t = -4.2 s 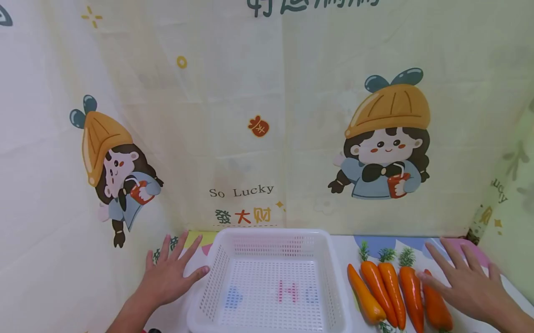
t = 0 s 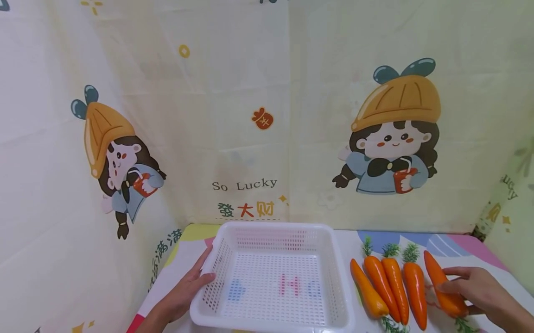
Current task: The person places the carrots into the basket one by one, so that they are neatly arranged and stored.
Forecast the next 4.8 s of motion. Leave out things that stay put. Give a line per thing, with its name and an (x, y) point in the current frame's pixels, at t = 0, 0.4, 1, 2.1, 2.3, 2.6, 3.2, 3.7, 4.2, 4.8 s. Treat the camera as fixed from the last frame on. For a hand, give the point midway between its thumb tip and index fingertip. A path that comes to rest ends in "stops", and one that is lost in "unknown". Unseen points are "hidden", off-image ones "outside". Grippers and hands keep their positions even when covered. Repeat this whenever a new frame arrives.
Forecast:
orange toy carrot: hidden hidden hidden (401, 266) (397, 264) (391, 261) (378, 257) (362, 251) (347, 246) (329, 243)

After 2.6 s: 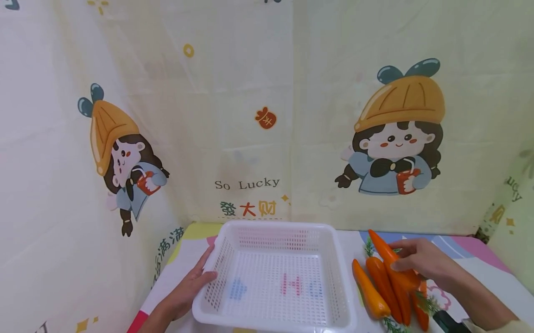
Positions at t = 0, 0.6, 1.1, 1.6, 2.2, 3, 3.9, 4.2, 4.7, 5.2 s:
orange toy carrot: (393, 262) (380, 257) (364, 251) (348, 246) (331, 243) (312, 243) (295, 242) (291, 244) (287, 245) (283, 248)
right hand: (392, 260) (378, 255) (362, 249) (348, 246) (330, 244) (313, 244) (297, 244) (294, 245) (291, 246) (288, 249)

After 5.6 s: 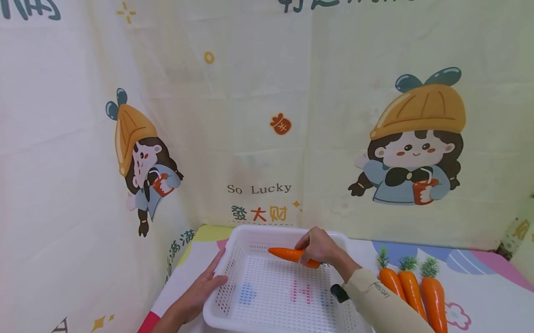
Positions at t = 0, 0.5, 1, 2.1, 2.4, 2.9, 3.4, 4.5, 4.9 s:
orange toy carrot: (295, 256) (294, 258) (293, 259) (294, 282) stops
right hand: (298, 259) (297, 261) (296, 262) (304, 253) (315, 244) (346, 239) (379, 245) (425, 268) (439, 287)

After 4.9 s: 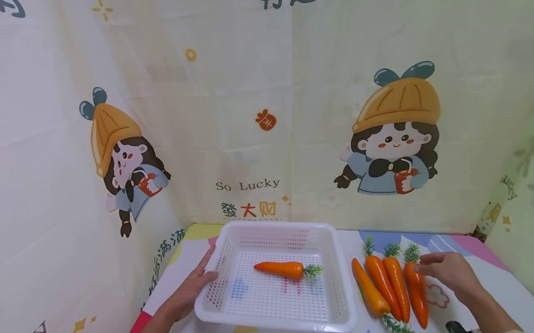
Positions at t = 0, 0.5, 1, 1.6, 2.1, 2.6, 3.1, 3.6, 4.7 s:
orange toy carrot: (417, 291) (417, 292) (416, 292) (418, 282) (417, 275) (410, 272) (401, 267) (390, 263) (367, 253)
right hand: (420, 271) (425, 286) (418, 292) (420, 282) (418, 273) (411, 267) (401, 261) (391, 256) (365, 245)

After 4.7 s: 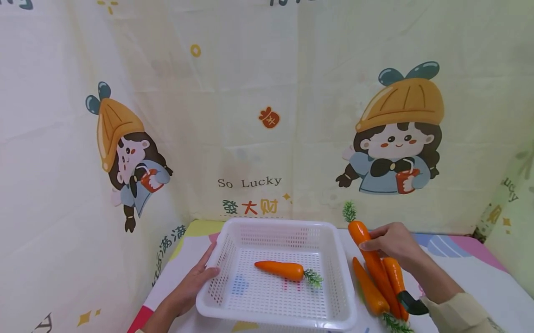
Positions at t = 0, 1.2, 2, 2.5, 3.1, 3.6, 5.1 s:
orange toy carrot: (369, 252) (332, 246) (310, 243) (301, 243) (294, 243) (292, 245) (287, 250)
right hand: (366, 244) (328, 242) (305, 242) (295, 242) (286, 244) (284, 248) (280, 253)

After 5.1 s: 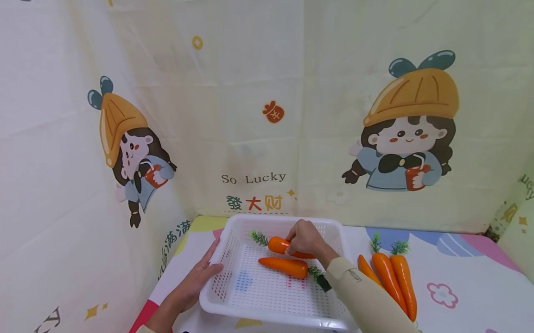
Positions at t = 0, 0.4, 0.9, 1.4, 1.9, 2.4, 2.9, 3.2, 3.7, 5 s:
right hand: (284, 251) (282, 253) (282, 252) (292, 237) (320, 227) (353, 235) (389, 247) (406, 265) (406, 280) (408, 273)

